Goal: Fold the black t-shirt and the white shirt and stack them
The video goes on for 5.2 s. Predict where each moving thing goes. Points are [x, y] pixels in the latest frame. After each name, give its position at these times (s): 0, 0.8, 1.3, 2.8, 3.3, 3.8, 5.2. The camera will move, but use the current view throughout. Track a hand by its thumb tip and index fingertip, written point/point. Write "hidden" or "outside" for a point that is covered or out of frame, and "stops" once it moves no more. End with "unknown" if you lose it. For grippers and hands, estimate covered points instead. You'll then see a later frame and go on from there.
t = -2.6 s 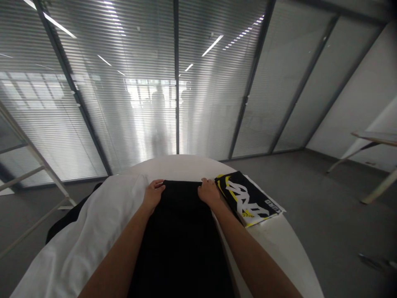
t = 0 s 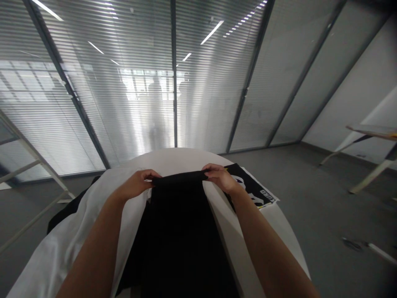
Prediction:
plain black t-shirt: [180, 233] [182, 239] [181, 238] [184, 238] [182, 237] [185, 226] [188, 238]
left hand: [158, 185]/[161, 179] [160, 193]/[157, 194] unknown
right hand: [206, 175]/[203, 172] [210, 197]/[203, 199] [197, 204]/[196, 201] [198, 185]/[199, 181] [201, 185]/[199, 184] [203, 174]/[202, 174] [206, 205]/[205, 202]

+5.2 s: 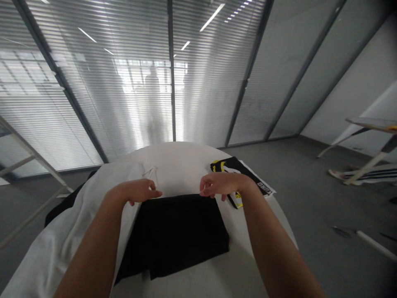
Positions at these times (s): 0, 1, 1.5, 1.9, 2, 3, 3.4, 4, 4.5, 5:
plain black t-shirt: [185, 230] [182, 195] [184, 194] [184, 194] [183, 195] [183, 202] [181, 203] [222, 159] [246, 180] [251, 180]
left hand: [163, 195]/[157, 197] [177, 176]/[176, 168] [182, 187]/[177, 175] [179, 185]/[178, 175] [177, 184]/[178, 175] [166, 177]/[169, 174] [156, 173]/[160, 170] [157, 176]/[162, 173] [158, 177]/[163, 174] [161, 179]/[166, 177]
right hand: [203, 198]/[202, 195] [186, 174]/[186, 165] [189, 178]/[191, 169] [188, 178]/[196, 173] [188, 179]/[198, 174] [192, 184]/[197, 187] [196, 190]/[193, 187] [237, 145]/[230, 140] [265, 182]/[264, 181] [213, 181]/[210, 178]

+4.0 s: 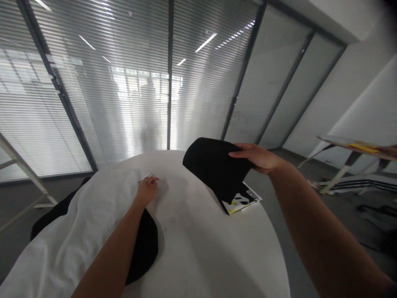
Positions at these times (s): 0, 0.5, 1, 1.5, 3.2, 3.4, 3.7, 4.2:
plain black t-shirt: [217, 167] [237, 187] [240, 187] stops
white shirt: [78, 232] [78, 232] [78, 232] [78, 232] [67, 236] [79, 234] [93, 231] [94, 232]
left hand: [154, 183]/[159, 180] [155, 184]/[160, 181] [158, 186]/[162, 185] [160, 188]/[164, 185] [137, 163]/[134, 163] unknown
right hand: [230, 156]/[223, 151] [253, 189]/[252, 189] [208, 188]/[205, 186] [194, 197]/[192, 194] stops

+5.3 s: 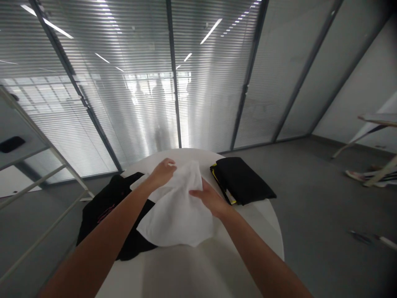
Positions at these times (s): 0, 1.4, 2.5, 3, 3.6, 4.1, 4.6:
white shirt: [177, 209] [184, 192] [178, 187] [153, 149] [165, 208] [166, 213] [170, 199]
left hand: [175, 166]/[174, 165] [178, 138]/[176, 144] [145, 161]/[150, 166] unknown
right hand: [191, 191]/[189, 177] [202, 233]/[201, 229] [228, 147]/[223, 148] [256, 59]/[250, 71] [213, 173]/[216, 175] [205, 200]/[202, 194] [226, 183]/[230, 170]

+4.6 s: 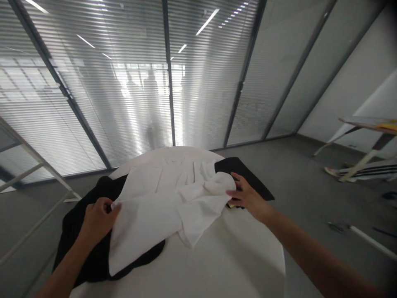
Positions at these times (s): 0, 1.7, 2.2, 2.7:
white shirt: [167, 207] [170, 240] [173, 240] [175, 240]
left hand: [121, 203]/[114, 205] outside/[117, 270] unknown
right hand: [228, 188]/[231, 173] outside/[223, 285] unknown

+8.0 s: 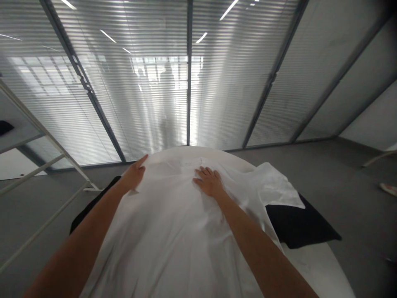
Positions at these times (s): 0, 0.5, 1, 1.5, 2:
white shirt: [179, 225] [182, 224] [184, 223] [188, 227] [188, 227]
left hand: [145, 167]/[146, 158] [155, 176]/[156, 170] [152, 186]/[152, 177] [152, 186]/[152, 177] [156, 186]/[157, 182]
right hand: [195, 179]/[196, 170] [195, 179]/[196, 170] [197, 178]/[198, 170] [207, 187]/[202, 185] [204, 197]/[203, 186]

